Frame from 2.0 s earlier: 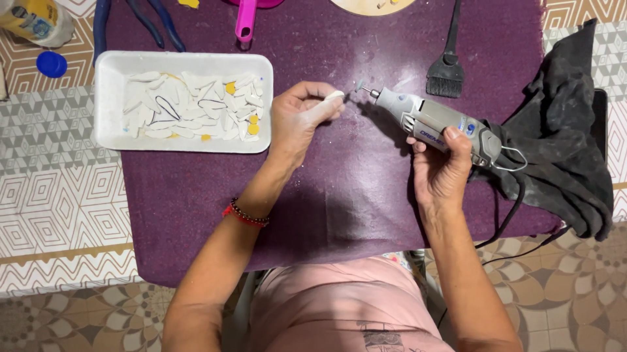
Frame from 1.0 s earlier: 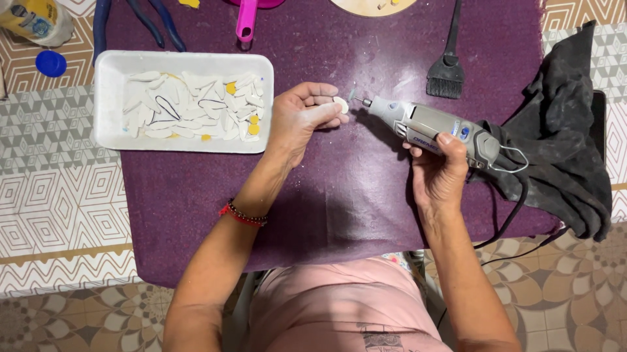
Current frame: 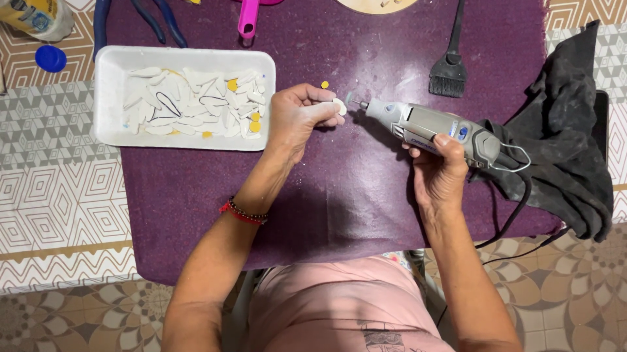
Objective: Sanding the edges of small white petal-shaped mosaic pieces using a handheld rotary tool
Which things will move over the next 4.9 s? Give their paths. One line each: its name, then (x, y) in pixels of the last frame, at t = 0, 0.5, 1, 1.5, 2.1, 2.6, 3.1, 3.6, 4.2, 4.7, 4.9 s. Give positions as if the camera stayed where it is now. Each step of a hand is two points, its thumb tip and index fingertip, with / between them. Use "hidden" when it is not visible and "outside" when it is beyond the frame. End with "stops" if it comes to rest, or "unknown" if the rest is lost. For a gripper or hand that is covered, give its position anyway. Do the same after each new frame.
gray Dremel rotary tool: (433, 128) (432, 127) (432, 127) (432, 127) (433, 127) (448, 124) (451, 124) (449, 123) (435, 123) (445, 120) (447, 119)
white petal-shaped mosaic piece: (340, 106) (341, 109) (340, 108) (339, 107) (337, 104) (334, 92) (331, 84) (331, 86) (340, 95) (318, 110) (318, 110)
left hand: (341, 108)/(335, 96) (341, 111)/(338, 99) (341, 110)/(337, 99) (339, 108)/(335, 97) (338, 106)/(334, 94) (331, 93)/(330, 78) (329, 95)/(328, 74) (333, 95)/(332, 75) (342, 99)/(329, 81) (266, 96)/(241, 59) (320, 124)/(318, 99)
right hand: (438, 139)/(429, 125) (435, 138)/(426, 125) (435, 139)/(426, 127) (436, 139)/(427, 126) (437, 139)/(428, 126) (462, 132)/(451, 120) (463, 131)/(454, 119) (462, 127)/(452, 115) (441, 130)/(435, 123) (460, 127)/(452, 120) (462, 126)/(453, 118)

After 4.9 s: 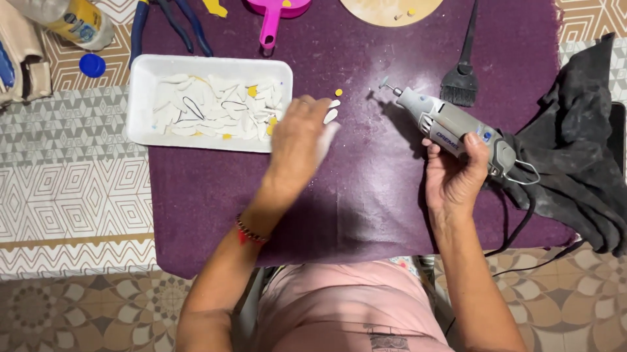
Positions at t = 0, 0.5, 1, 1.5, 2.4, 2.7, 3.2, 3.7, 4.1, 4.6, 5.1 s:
gray Dremel rotary tool: (456, 126) (459, 127) (460, 127) (457, 130) (446, 134) (435, 141) (442, 141) (447, 134) (439, 134) stops
white petal-shaped mosaic piece: (330, 115) (359, 105) (352, 105) (358, 105) (353, 101) (354, 107) (355, 106) (355, 109) (355, 112) (354, 110) (352, 107)
left hand: (333, 129)/(331, 105) (354, 103)/(361, 94) (356, 118)/(360, 93) (360, 112)/(357, 93) (356, 112)/(348, 89) (359, 109)/(350, 100) (358, 113)/(352, 103) (355, 117)/(351, 102) (356, 118)/(349, 107) stops
right hand: (470, 133)/(462, 125) (472, 135)/(465, 128) (473, 134)/(465, 127) (468, 138)/(457, 130) (449, 144)/(444, 129) (432, 141)/(437, 131) (439, 146)/(452, 125) (455, 142)/(449, 128) (439, 143)/(435, 132) (436, 142)/(431, 137) (437, 144)/(440, 134)

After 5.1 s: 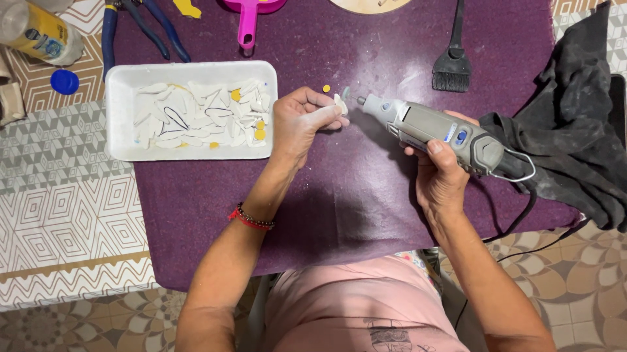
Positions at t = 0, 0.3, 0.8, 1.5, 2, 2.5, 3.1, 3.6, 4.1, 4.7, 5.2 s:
left hand: (342, 110)/(335, 104) (340, 108)/(329, 92) (343, 112)/(337, 102) (345, 117)/(342, 106) (345, 117)/(343, 104) (345, 117)/(344, 103) (344, 115)/(344, 103) (343, 112)/(344, 91) (342, 113)/(340, 102) (338, 111)/(336, 103) (341, 110)/(341, 95)
right hand: (432, 137)/(435, 125) (442, 138)/(437, 127) (440, 137)/(431, 127) (439, 132)/(434, 127) (439, 134)/(435, 124) (442, 132)/(434, 127) (442, 131)/(434, 125) (462, 130)/(446, 122) (441, 133)/(430, 124) stops

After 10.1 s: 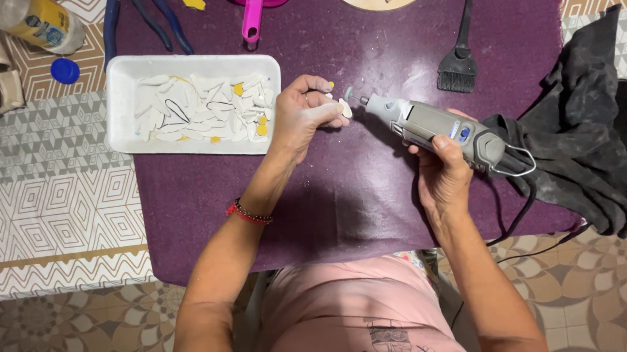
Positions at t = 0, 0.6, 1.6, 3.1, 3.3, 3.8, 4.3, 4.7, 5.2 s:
gray Dremel rotary tool: (435, 126) (435, 128) (441, 124) (441, 124) (440, 125) (440, 126) (447, 123) stops
white petal-shaped mosaic piece: (345, 109) (343, 107) (348, 102) (344, 97) stops
left hand: (342, 109)/(331, 89) (341, 108)/(336, 90) (346, 103)/(343, 94) (343, 98)/(338, 90) (342, 97)/(337, 89) (342, 96)/(336, 89) (342, 101)/(342, 81) (340, 98)/(343, 74) (350, 102)/(350, 91)
right hand: (439, 135)/(432, 125) (438, 140)/(430, 133) (445, 132)/(437, 120) (442, 131)/(436, 121) (442, 132)/(435, 120) (441, 131)/(436, 122) (452, 127)/(446, 121) (451, 131)/(443, 122) (452, 133)/(442, 123)

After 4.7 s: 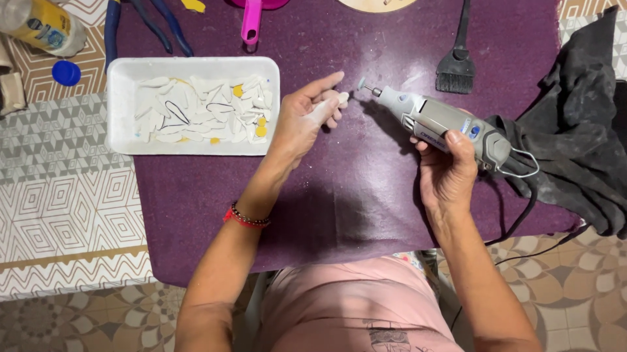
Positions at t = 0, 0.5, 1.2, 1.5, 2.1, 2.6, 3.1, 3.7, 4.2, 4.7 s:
gray Dremel rotary tool: (445, 122) (446, 123) (434, 125) stops
left hand: (338, 100)/(341, 76) (349, 104)/(349, 93) (348, 112)/(343, 102) (347, 112)/(342, 101) (346, 110)/(341, 101) (345, 108)/(340, 99) (346, 110)/(341, 101) (344, 108)/(339, 99) stops
right hand: (449, 133)/(441, 123) (449, 134)/(440, 124) (435, 132)/(429, 123) stops

